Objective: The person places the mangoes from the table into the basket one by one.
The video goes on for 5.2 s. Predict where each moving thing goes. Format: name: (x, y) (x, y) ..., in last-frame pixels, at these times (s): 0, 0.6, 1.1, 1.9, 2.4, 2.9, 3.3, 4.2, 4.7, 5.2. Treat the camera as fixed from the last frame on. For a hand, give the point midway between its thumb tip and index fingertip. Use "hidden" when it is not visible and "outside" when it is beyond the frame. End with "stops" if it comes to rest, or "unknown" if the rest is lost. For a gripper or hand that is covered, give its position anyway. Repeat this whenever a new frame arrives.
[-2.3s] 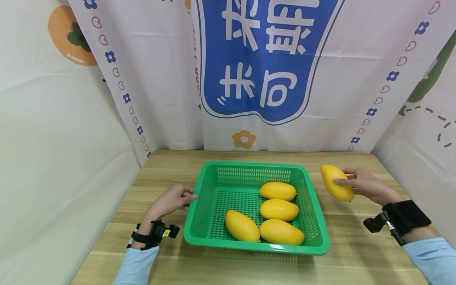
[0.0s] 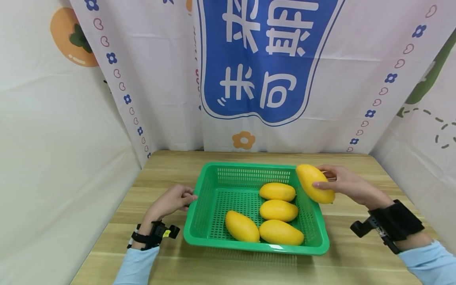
yellow mango: (315, 184) (307, 184) (300, 184) (288, 182) (280, 182) (275, 184) (267, 185) (257, 189) (248, 191) (242, 195)
right hand: (306, 177) (298, 178) (291, 178) (278, 178) (270, 180) (265, 181) (257, 182) (247, 183) (238, 187) (231, 190)

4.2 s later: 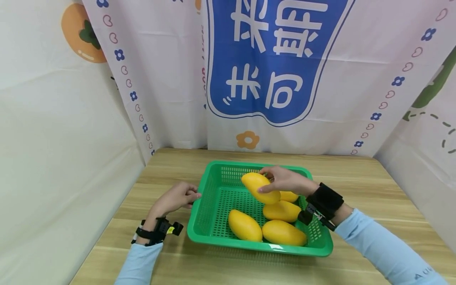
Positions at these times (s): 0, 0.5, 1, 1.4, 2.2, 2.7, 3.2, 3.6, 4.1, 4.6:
yellow mango: (261, 188) (252, 190) (246, 194) (243, 200) (244, 207) stops
right hand: (251, 183) (242, 186) (235, 189) (232, 195) (234, 200) (234, 201) (237, 198) (242, 192) (249, 184) (260, 175)

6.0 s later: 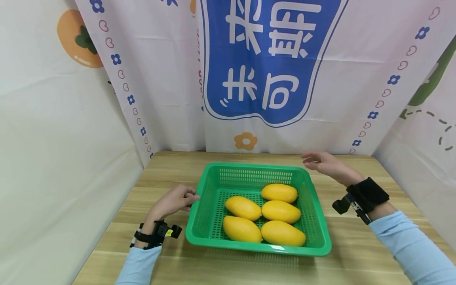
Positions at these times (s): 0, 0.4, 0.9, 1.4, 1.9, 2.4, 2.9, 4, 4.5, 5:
yellow mango: hidden hidden hidden hidden hidden (320, 201) (321, 194) (328, 185) (332, 186) (332, 180)
right hand: (296, 162) (300, 170) (299, 174) (298, 183) (298, 187) (302, 188) (305, 189) (312, 176) (316, 177) (318, 173)

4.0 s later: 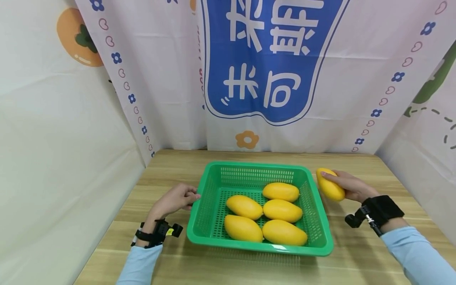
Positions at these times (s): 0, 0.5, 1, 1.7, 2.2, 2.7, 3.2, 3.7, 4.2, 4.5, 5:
yellow mango: (331, 184) (334, 185) (335, 179) (329, 175) (322, 173) (316, 172) (307, 171) (298, 169) (291, 169) (286, 170) (280, 170)
right hand: (314, 175) (318, 176) (320, 172) (315, 167) (307, 166) (300, 166) (292, 166) (283, 165) (276, 164) (271, 165) (265, 165)

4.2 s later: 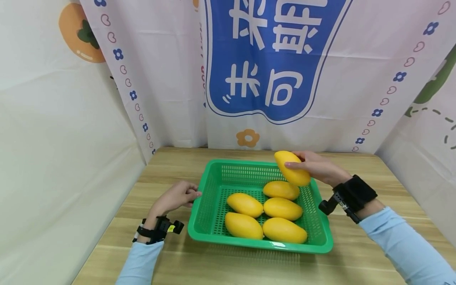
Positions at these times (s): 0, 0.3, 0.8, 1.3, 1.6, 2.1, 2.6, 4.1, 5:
yellow mango: (292, 168) (287, 168) (281, 168) (274, 169) (269, 170) (262, 172) (257, 176) (248, 185) (247, 189)
right hand: (277, 163) (272, 163) (266, 163) (259, 164) (254, 166) (248, 166) (243, 170) (236, 180) (235, 186)

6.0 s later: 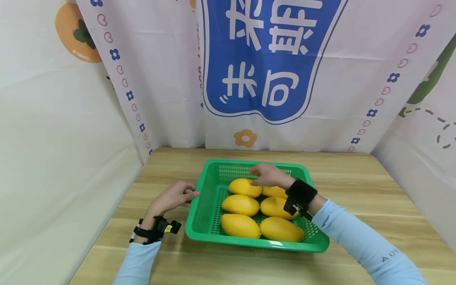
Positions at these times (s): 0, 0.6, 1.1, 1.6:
right hand: (243, 178) (251, 175) (257, 173) (264, 170)

